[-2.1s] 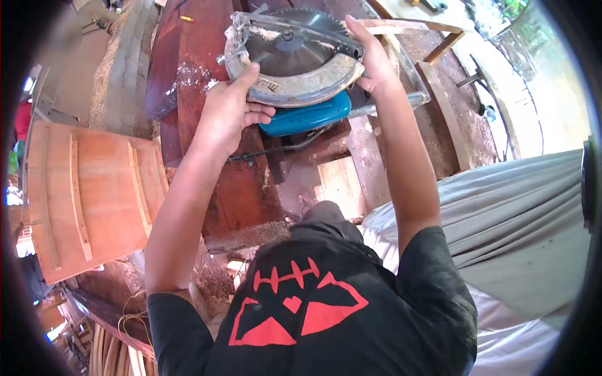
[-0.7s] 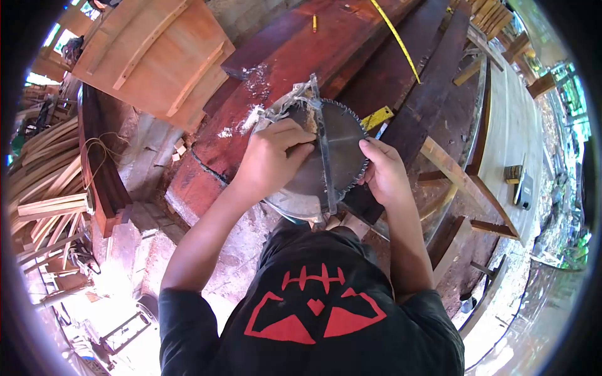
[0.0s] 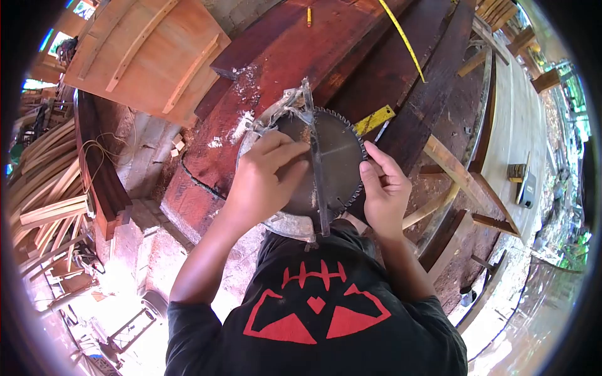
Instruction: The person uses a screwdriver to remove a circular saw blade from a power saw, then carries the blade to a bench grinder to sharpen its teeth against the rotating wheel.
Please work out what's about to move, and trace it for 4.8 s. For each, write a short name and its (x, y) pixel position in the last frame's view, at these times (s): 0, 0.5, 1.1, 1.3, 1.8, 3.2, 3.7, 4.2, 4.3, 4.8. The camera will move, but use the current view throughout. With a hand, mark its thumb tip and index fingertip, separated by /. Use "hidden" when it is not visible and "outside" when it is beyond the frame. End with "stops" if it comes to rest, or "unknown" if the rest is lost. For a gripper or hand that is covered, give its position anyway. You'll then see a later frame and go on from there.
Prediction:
left hand: (303, 162)/(302, 152) (302, 163)/(300, 153) (292, 163)/(297, 152) (298, 165)/(300, 154) (300, 163)/(299, 153) (299, 171)/(293, 149) (289, 176)/(282, 133) (287, 173)/(274, 128) (287, 173)/(274, 128) (294, 169)/(290, 143)
right hand: (364, 166)/(368, 142) (365, 187)/(373, 157) (353, 182)/(364, 142) (353, 176)/(357, 145) (358, 151)/(359, 131) (308, 159)/(317, 153) (304, 157)/(302, 150) (302, 160)/(299, 152) (302, 160)/(298, 151) (324, 121)/(338, 119)

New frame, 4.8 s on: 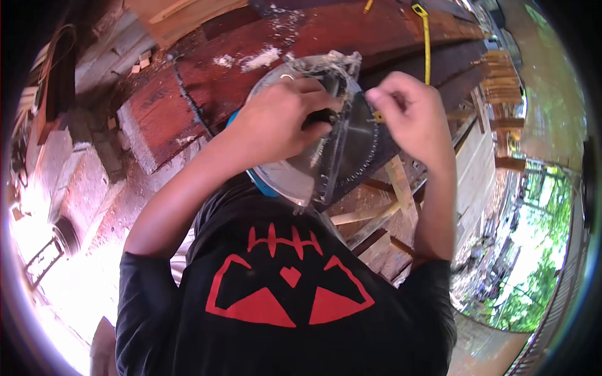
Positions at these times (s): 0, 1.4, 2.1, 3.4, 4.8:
screwdriver with orange and black handle: hidden hidden (482, 176) (441, 83) (391, 32)
left hand: (321, 126)/(332, 99) (332, 122)/(339, 113) (330, 127)/(337, 114) (338, 127)/(332, 116) (294, 40)/(294, 28)
right hand: (375, 99)/(385, 104) (295, 176)/(295, 168) (483, 166)/(478, 160) (381, 91)/(381, 91) (386, 26)/(389, 26)

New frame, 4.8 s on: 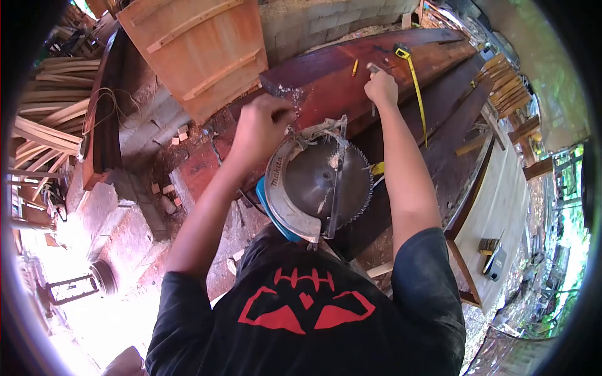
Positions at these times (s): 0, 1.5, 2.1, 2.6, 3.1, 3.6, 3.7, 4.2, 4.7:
round toothed saw blade: (326, 178) (333, 180) (326, 179) (326, 179) (328, 180) (329, 179) (330, 178) (331, 178) (344, 181)
dark round blade flange washer: (326, 177) (327, 178) (267, 113) (273, 114) stops
small metal arbor ring: hidden hidden (326, 177) (326, 177) (327, 179) (325, 171) (315, 158) (300, 161) (303, 159)
left hand: (291, 118)/(289, 109) (320, 189)/(325, 164) (269, 121)/(258, 114) (284, 118)/(277, 112) (320, 183)/(327, 170) (319, 174)/(324, 159) (309, 164)/(314, 150) (297, 167)/(298, 153) (300, 165)/(299, 148)
right hand: (370, 82)/(374, 80) (366, 178)/(361, 186) (365, 179)/(359, 186) (364, 181)/(356, 185) (364, 180)/(356, 186) (368, 180)/(357, 183) (369, 180)/(359, 184) (371, 180)/(362, 187) (383, 191)/(374, 185)

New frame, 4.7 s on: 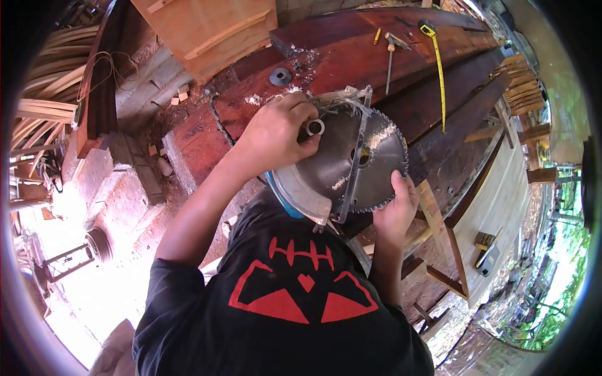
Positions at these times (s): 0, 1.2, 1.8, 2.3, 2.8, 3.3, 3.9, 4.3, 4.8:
round toothed saw blade: (359, 157) (436, 186) (429, 190) (421, 184) (419, 192) (212, 144) (89, 217) (73, 237) (64, 220)
small metal arbor ring: (315, 127) hidden (341, 149) hidden hidden hidden hidden hidden hidden
left hand: (313, 135)/(313, 116) (305, 120)/(305, 112) (330, 152)/(339, 138) (369, 161)/(369, 134) (345, 206)/(329, 133) (157, 155)/(171, 136) (72, 230)/(83, 226) (59, 256)/(65, 248) (48, 242)/(51, 231)
right hand: (400, 173)/(391, 165) (456, 214)/(449, 196) (451, 217)/(445, 200) (464, 214)/(456, 190) (472, 221)/(462, 183) (308, 166)/(329, 118) (85, 183)/(72, 155) (70, 200)/(61, 173) (69, 179)/(64, 159)

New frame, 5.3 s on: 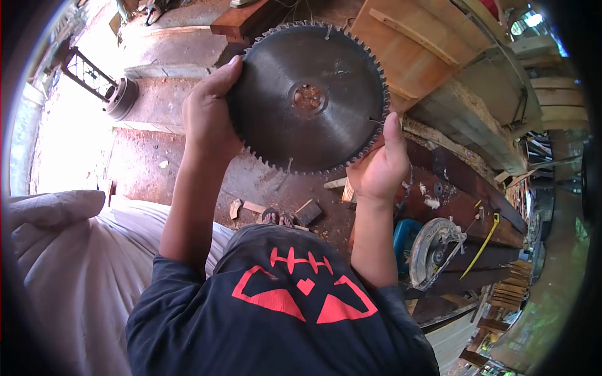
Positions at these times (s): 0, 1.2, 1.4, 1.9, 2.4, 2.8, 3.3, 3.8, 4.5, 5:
round toothed saw blade: (308, 99) (392, 161) (399, 160) (399, 162) (385, 157) (391, 158) (389, 158) (388, 154) (355, 130) (199, 104)
left hand: (233, 60)/(262, 60) (330, 143)/(332, 95) (327, 160)/(324, 110) (329, 189)/(320, 143) (323, 189)/(314, 144) (315, 178)/(303, 127) (331, 191)/(321, 137) (333, 184)/(322, 133) (311, 139)/(294, 108) (185, 108)/(193, 107)
right hand: (402, 114)/(368, 87) (450, 163)/(431, 138) (454, 168)/(436, 140) (449, 165)/(432, 141) (433, 154)/(410, 134) (445, 163)/(425, 138) (427, 156)/(406, 146) (425, 154)/(405, 132) (408, 139)/(393, 128) (195, 138)/(194, 116)

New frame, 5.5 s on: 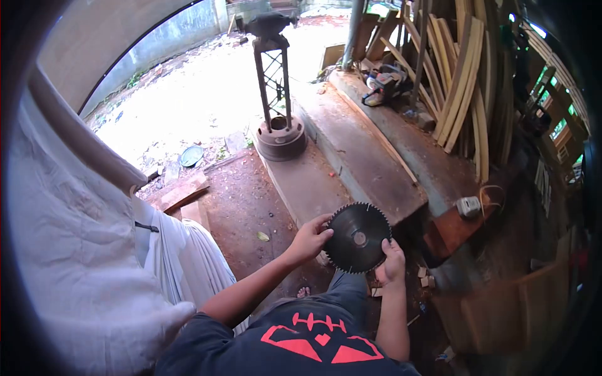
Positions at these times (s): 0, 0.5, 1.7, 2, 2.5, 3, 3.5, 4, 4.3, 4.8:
round toothed saw blade: (358, 238) (339, 110) (319, 33) (320, 32) (319, 34) (314, 34) (313, 23) (314, 18) (318, 37) (311, 44)
left hand: (332, 229)/(336, 222) (293, 64)/(300, 72) (274, 53)/(281, 57) (274, 51)/(281, 55) (274, 50)/(280, 57) (283, 51)/(287, 58) (301, 17)/(301, 18) (304, 13)/(303, 13) (291, 26)/(296, 30) (289, 50)/(288, 57)
right hand: (386, 237)/(378, 232) (361, 100)/(356, 105) (332, 26)/(330, 28) (330, 26)/(330, 28) (329, 28)/(329, 30) (325, 27)/(324, 30) (330, 23)/(327, 27) (330, 19)/(324, 23) (331, 28)/(327, 32) (316, 38)/(317, 42)

